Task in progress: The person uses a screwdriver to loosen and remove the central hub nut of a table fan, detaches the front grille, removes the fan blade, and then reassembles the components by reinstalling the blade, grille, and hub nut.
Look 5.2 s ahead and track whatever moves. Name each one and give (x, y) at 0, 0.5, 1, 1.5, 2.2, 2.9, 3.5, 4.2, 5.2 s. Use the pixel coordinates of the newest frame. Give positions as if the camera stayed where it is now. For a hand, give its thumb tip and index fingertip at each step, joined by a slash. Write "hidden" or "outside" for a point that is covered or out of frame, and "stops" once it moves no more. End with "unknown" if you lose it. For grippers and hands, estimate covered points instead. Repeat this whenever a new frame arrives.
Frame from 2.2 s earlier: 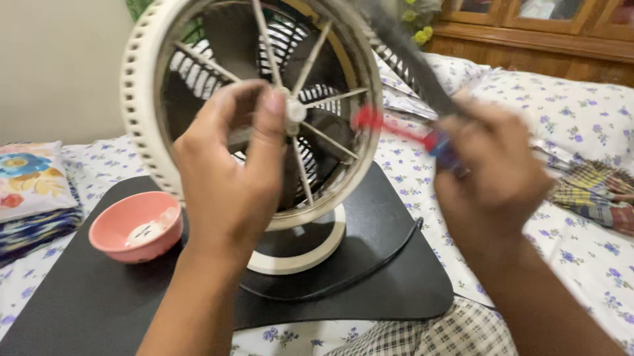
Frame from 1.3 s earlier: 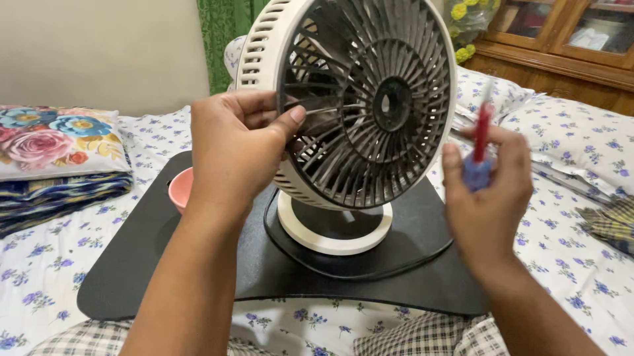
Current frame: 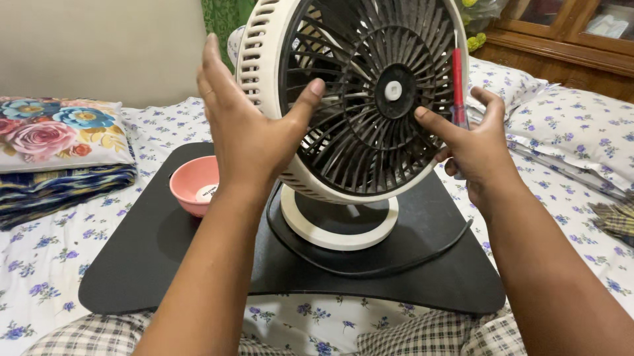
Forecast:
white table fan: (347, 104) (346, 104) (346, 102) (346, 108) (339, 122) stops
red screwdriver with clear handle: (459, 104) (465, 106) (467, 101) (467, 113) (448, 91) (218, 165) (456, 81) (466, 114) (456, 134)
pink plastic bowl: (198, 186) (198, 186) (198, 186) (198, 186) (208, 183) (207, 184) (217, 202) (214, 209) (214, 209)
white notched plastic ring: hidden hidden hidden hidden (229, 189) (254, 202) (418, 71) (429, 93) (431, 118)
left hand: (315, 87)/(207, 37) (318, 85)/(216, 45) (330, 94)/(228, 48) (333, 104)/(218, 50) (177, 191)/(177, 204) (160, 167)/(161, 194) (179, 201)/(185, 219) (176, 144)/(165, 156) (221, 223)/(232, 200)
right hand: (421, 116)/(476, 92) (421, 111)/(463, 101) (422, 101)/(449, 107) (430, 113)/(462, 108) (391, 116)/(420, 94) (243, 210)/(253, 182) (426, 77)/(415, 75) (435, 112)/(435, 103) (438, 125)/(426, 132)

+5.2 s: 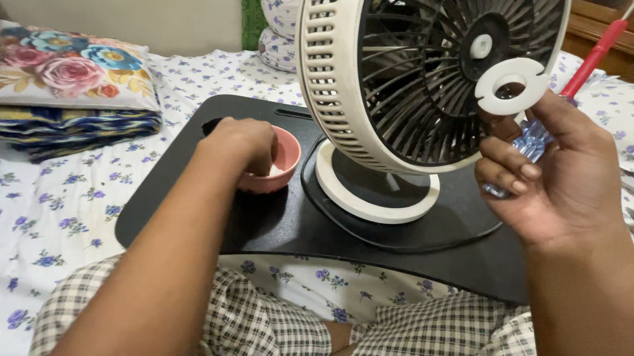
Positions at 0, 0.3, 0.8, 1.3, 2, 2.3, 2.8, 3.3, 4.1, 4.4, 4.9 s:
white table fan: (416, 79) (416, 79) (416, 79) (416, 79) (416, 79) (416, 79) (426, 74) (431, 74) (427, 71) (423, 70) (421, 75)
black front grille: (466, 54) (466, 54) (466, 54) (466, 54) (466, 54) (466, 54) (463, 54) (466, 51) (462, 46) (439, 47) (441, 47)
red screwdriver with clear handle: (565, 99) (560, 101) (548, 104) (558, 106) (583, 100) (574, 54) (547, 35) (540, 49) (593, 66) (598, 86) (568, 22)
white notched plastic ring: (511, 86) (511, 90) (501, 93) (519, 107) (534, 88) (527, 55) (494, 47) (505, 37) (507, 38) (507, 38) (467, 40)
small white hub nut: hidden (269, 156) (269, 134) (268, 106) (289, 117) (274, 133) hidden hidden hidden hidden hidden
left hand: (256, 178)/(267, 156) (256, 163)/(263, 144) (264, 171)/(270, 162) (271, 119)/(259, 107) (288, 126)/(298, 120) (294, 95)/(298, 102) (435, 38)/outside (430, 35)/outside (416, 41)/outside (393, 28)/outside (425, 28)/outside
right hand: (541, 87)/(524, 95) (537, 94)/(517, 98) (532, 96)/(510, 100) (543, 98)/(517, 103) (530, 91)/(523, 91) (517, 48)/(536, 50) (490, 38)/(510, 37) (480, 58)/(513, 30) (571, 45)/(551, 71) (549, 64)/(563, 89) (477, 52)/outside

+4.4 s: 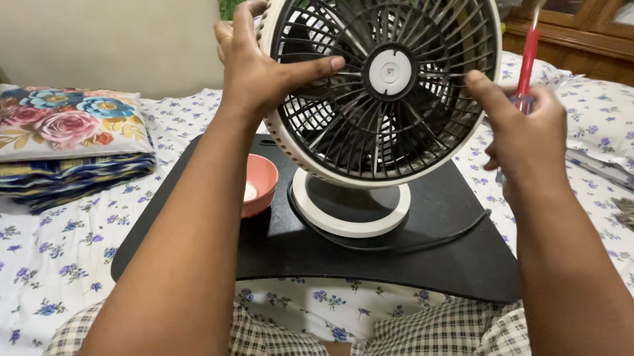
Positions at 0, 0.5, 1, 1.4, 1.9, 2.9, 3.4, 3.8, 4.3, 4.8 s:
black front grille: (386, 73) (389, 72) (387, 72) (393, 71) (397, 61) stops
red screwdriver with clear handle: (522, 94) (486, 43) (481, 43) (502, 46) (455, 74) (471, 104) (471, 91) (470, 71) (471, 67) (462, 76)
white notched plastic ring: (389, 72) (390, 70) (387, 69) (394, 70) (401, 58) stops
small white hub nut: hidden hidden hidden hidden (380, 76) (410, 87) (411, 81) (404, 67) (409, 64) (400, 66)
left hand: (338, 63)/(261, 1) (365, 61)/(278, 5) (360, 68)/(284, 12) (369, 58)/outside outside/(400, 48) (406, 93)/(395, 74) (403, 85)/(395, 71) (396, 65)/(394, 49) (401, 55)/(392, 55) (390, 64)/(387, 51)
right hand: (474, 80)/(499, 99) (416, 75)/(513, 7) (411, 73)/(515, 9) (440, 59)/(502, 18) (387, 103)/(401, 74) (420, 101)/(408, 89) (417, 86)/(423, 78) (412, 69)/(428, 58) (410, 67)/(427, 56) (401, 73)/(421, 48)

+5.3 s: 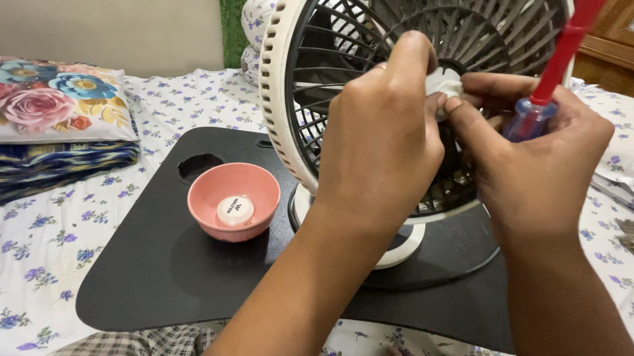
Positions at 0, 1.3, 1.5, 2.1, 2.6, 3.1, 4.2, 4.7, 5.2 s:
white table fan: (416, 119) (412, 111) (412, 113) (418, 108) (412, 109) (409, 107) (401, 103) (402, 102) (396, 97)
black front grille: (441, 84) (433, 91) (432, 93) (438, 91) (432, 95) (432, 92) (428, 88) (437, 90) (441, 87)
red screwdriver with clear handle: (537, 104) (518, 94) (521, 94) (540, 88) (587, 124) (563, 139) (544, 131) (569, 140) (573, 144)
white notched plastic ring: (445, 79) (445, 79) (438, 92) (444, 90) (442, 96) (442, 100) (438, 98) (450, 99) (459, 94)
left hand: (439, 93)/(427, 67) (437, 11)/(382, 4) (430, 67)/(367, 26) (425, 85)/(361, 8) (418, 85)/outside (420, 93)/outside (420, 93)/outside (430, 95)/outside (436, 93)/outside
right hand: (453, 98)/(471, 84) (445, 89)/(459, 87) (447, 96)/(463, 94) (499, 112)/(571, 71) (617, 157)/(621, 109) (583, 161)/(589, 133) (568, 133)/(598, 135) (578, 165)/(620, 140) (582, 187)/outside

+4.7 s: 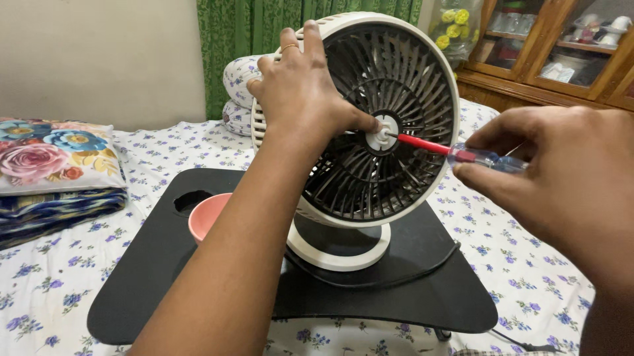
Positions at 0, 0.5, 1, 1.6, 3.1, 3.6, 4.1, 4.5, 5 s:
red screwdriver with clear handle: (454, 153) (463, 157) (468, 146) (478, 145) (478, 137) (467, 151) (477, 144) (471, 143) (474, 138)
white notched plastic ring: (381, 133) (387, 129) (388, 125) (392, 125) stops
left hand: (370, 131)/(303, 21) (374, 129)/(310, 17) (375, 122)/(316, 17) (376, 125)/(327, 15) (377, 124)/(329, 24) (375, 122)/(327, 17) (377, 124)/(328, 13) (376, 123)/(329, 17) (376, 125)/(330, 23)
right hand: (460, 168)/(481, 152) (472, 185)/(497, 148) (487, 163)/(488, 149) (488, 162)/(493, 138) (498, 158)/(514, 130) (477, 156)/(507, 143) (502, 168)/(505, 140) (509, 125)/(526, 116) (495, 152)/(501, 128)

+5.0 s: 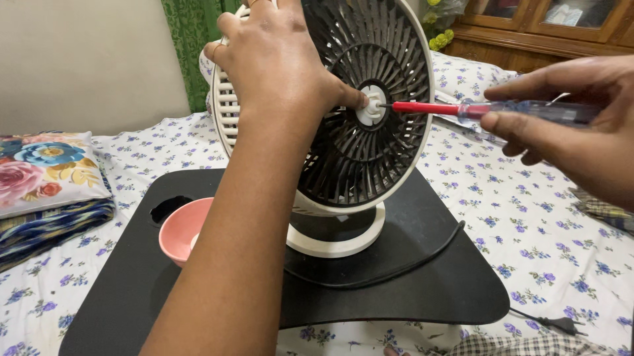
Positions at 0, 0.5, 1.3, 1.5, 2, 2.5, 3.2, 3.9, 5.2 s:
white table fan: (329, 115) (332, 114) (332, 117) (332, 118) (330, 113) (343, 113) (336, 114) (339, 117) (342, 116)
black front grille: (363, 103) (366, 102) (364, 104) (364, 105) (361, 101) (351, 99) (345, 104) (348, 109) (353, 105)
red screwdriver with clear handle: (466, 111) (460, 127) (463, 111) (466, 118) (457, 117) (457, 113) (442, 127) (451, 118) (458, 132)
white notched plastic ring: (371, 105) (373, 105) (372, 107) (374, 109) (376, 104) (386, 103) stops
left hand: (353, 106)/outside (355, 104)/outside (354, 107)/outside (356, 108)/outside (357, 110)/outside (378, 6)/outside (347, 50)/outside (350, 53)/outside (353, 53)/(332, 13)
right hand: (490, 125)/(496, 95) (476, 158)/(504, 100) (493, 97)/(527, 70) (468, 131)/(489, 96) (454, 136)/(475, 109) (467, 134)/(470, 107) (476, 135)/(476, 131) (468, 115)/(462, 109) (461, 152)/(485, 140)

